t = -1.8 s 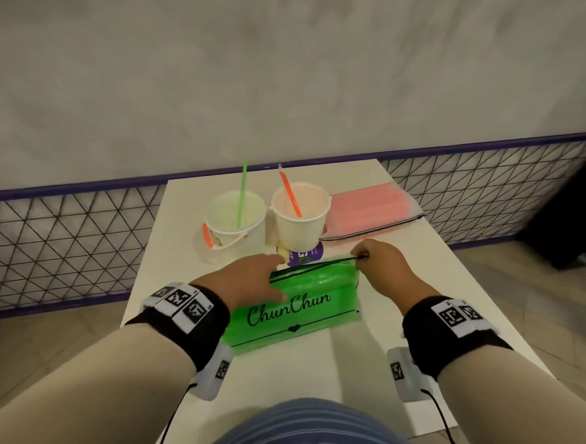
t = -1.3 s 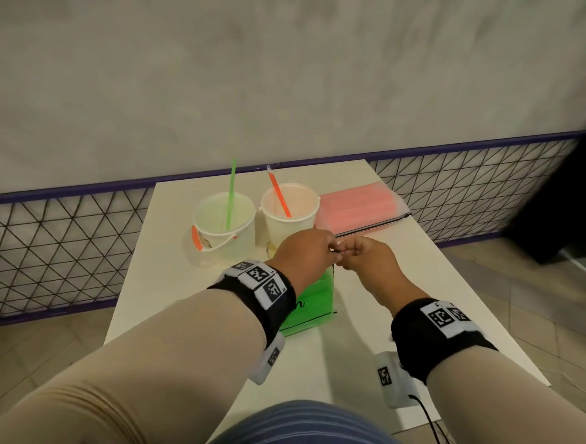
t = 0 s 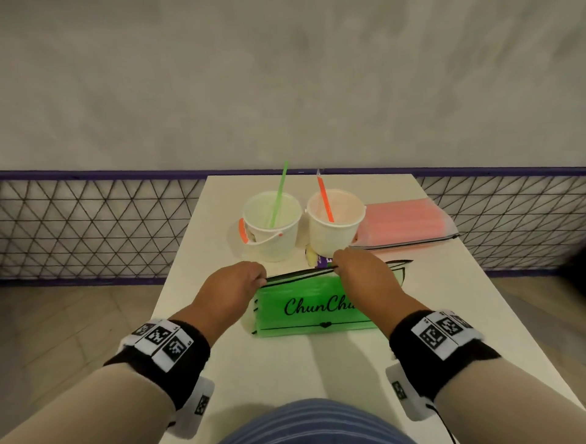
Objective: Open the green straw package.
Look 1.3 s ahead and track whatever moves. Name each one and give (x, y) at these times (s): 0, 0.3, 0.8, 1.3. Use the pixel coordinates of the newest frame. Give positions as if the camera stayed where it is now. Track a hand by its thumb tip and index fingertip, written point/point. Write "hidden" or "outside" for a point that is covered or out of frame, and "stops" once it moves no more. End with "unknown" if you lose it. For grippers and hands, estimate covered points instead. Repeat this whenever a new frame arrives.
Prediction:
left hand: (262, 275)/(261, 284) (245, 275)/(246, 281) (290, 281)/(300, 281) (296, 283)/(290, 283)
right hand: (347, 277)/(340, 274) (361, 277)/(349, 272) (338, 314)/(321, 298) (351, 325)/(330, 312)

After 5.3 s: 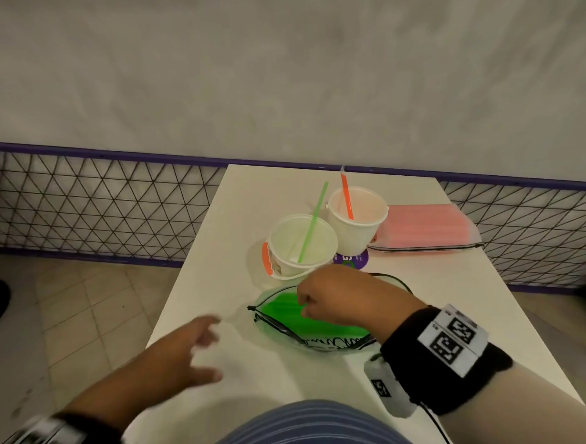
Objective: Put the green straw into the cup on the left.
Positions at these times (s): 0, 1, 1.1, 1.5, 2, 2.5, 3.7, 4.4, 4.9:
green straw zip package: (320, 330) (331, 320) (325, 309) (325, 309) (325, 309) (325, 309) (325, 309) (353, 308) (333, 323)
bunch of green straws: hidden (301, 278) (310, 247) (346, 141) (314, 222) (305, 218) (313, 223) stops
bunch of green straws: hidden hidden hidden hidden hidden hidden hidden (289, 309) (298, 279)

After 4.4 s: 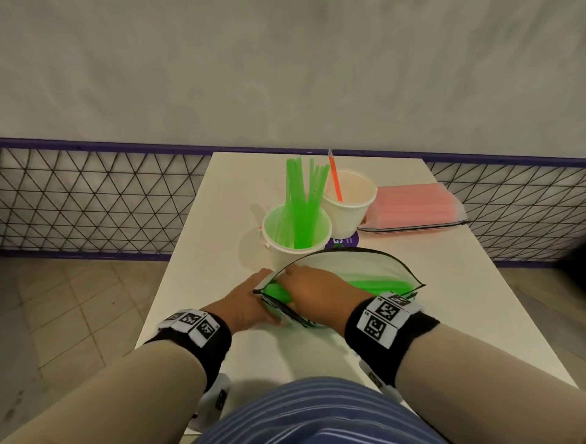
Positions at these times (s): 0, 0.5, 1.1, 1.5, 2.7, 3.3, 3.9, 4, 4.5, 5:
green straw zip package: (346, 286) (326, 301) (313, 283) (313, 283) (318, 295) (355, 276) (331, 281) stops
bunch of green straws: (282, 293) (290, 262) (323, 128) (290, 198) hidden hidden hidden hidden hidden hidden
bunch of green straws: hidden hidden hidden hidden hidden (289, 290) (353, 197) (363, 153) (326, 195) (317, 198)
left hand: (290, 330)/(286, 284) (276, 333)/(281, 288) (291, 241)/(256, 202) (309, 248)/(282, 216) (252, 322)/(265, 280) (284, 328)/(285, 288) (239, 305)/(243, 255) (246, 274)/(232, 234) (308, 243)/(276, 211) (308, 243)/(286, 205)
right hand: (290, 301)/(283, 285) (290, 276)/(290, 268) (313, 79)/(316, 72) (277, 181)/(284, 176) (308, 293)/(291, 281) (311, 293)/(297, 286) (319, 174)/(312, 159) (341, 119)/(344, 104) (316, 183)/(320, 175) (318, 205)/(330, 203)

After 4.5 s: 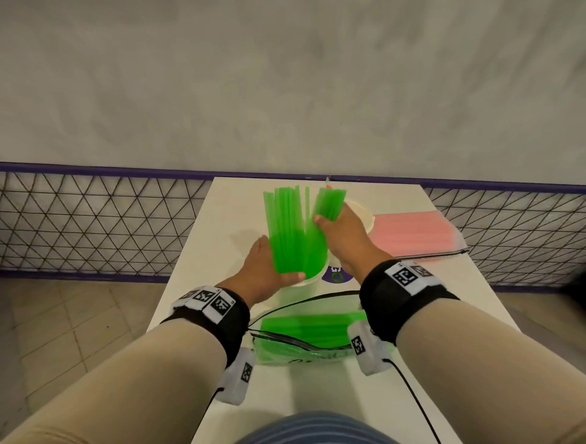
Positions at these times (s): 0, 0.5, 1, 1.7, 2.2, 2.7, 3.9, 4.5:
green straw zip package: (316, 333) (316, 333) (316, 333) (342, 331) (343, 322) (304, 332) stops
white cup with orange tab and handle: (300, 272) (300, 271) (292, 277) stops
bunch of green straws: (322, 227) (314, 228) (312, 233) hidden hidden hidden hidden hidden
bunch of green straws: hidden hidden hidden (278, 332) (286, 325) (350, 192) (294, 224) hidden
left hand: (305, 275)/(273, 240) (304, 275)/(282, 235) (243, 306)/(248, 296) (283, 370)/(282, 326) (281, 370)/(281, 329) (255, 299)/(240, 262) (299, 281)/(279, 247) (299, 275)/(254, 236)
right hand: (313, 215)/(317, 206) (316, 235)/(327, 232) (314, 292)/(305, 288) (296, 338)/(288, 320) (308, 329)/(297, 324) (332, 167)/(334, 157) (274, 241)/(284, 241) (283, 240)/(286, 231)

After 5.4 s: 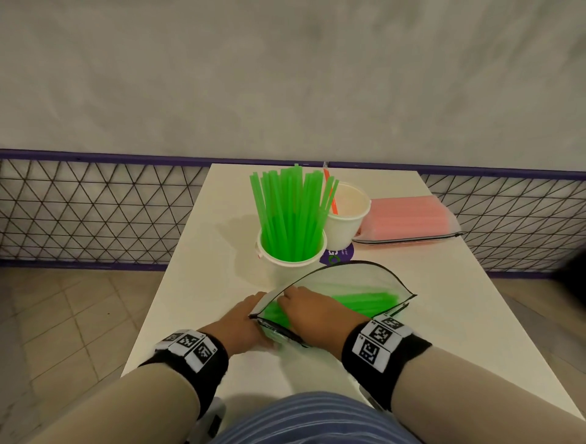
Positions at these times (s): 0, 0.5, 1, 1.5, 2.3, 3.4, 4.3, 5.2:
green straw zip package: (341, 297) (319, 314) (305, 306) (305, 306) (305, 306) (341, 304) (318, 320) (310, 313)
bunch of green straws: (277, 313) (293, 286) (339, 155) (303, 200) (302, 209) hidden hidden hidden
bunch of green straws: hidden hidden hidden hidden hidden (277, 319) (293, 279) (310, 211)
left hand: (283, 350)/(280, 311) (266, 351)/(272, 312) (273, 252)/(238, 221) (294, 262)/(280, 230) (293, 260)/(275, 231) (282, 347)/(280, 319) (266, 359)/(264, 312) (298, 264)/(292, 231)
right hand: (301, 318)/(288, 305) (299, 296)/(291, 282) (322, 127)/(327, 117) (294, 172)/(297, 164) (285, 240)/(293, 224) (305, 323)/(292, 311) (298, 302)/(290, 295) (297, 221)/(313, 215)

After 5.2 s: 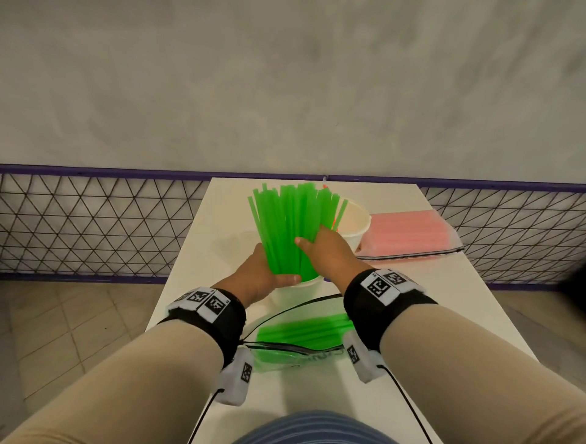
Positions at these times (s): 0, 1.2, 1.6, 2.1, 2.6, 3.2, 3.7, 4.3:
green straw zip package: (307, 337) (307, 337) (314, 339) (338, 331) (310, 345) (304, 340) stops
bunch of green straws: hidden hidden hidden (276, 342) (289, 318) (336, 196) (296, 228) (292, 227)
left hand: (297, 283)/(291, 249) (271, 267)/(248, 250) (249, 371)/(261, 333) (272, 377)/(267, 338) (264, 367)/(263, 344) (249, 292)/(239, 257) (304, 285)/(284, 250) (299, 287)/(289, 252)
right hand: (296, 239)/(313, 232) (336, 234)/(357, 211) (296, 324)/(273, 319) (296, 347)/(284, 328) (296, 328)/(290, 316) (321, 170)/(321, 157) (281, 217)/(288, 202) (277, 254)/(290, 240)

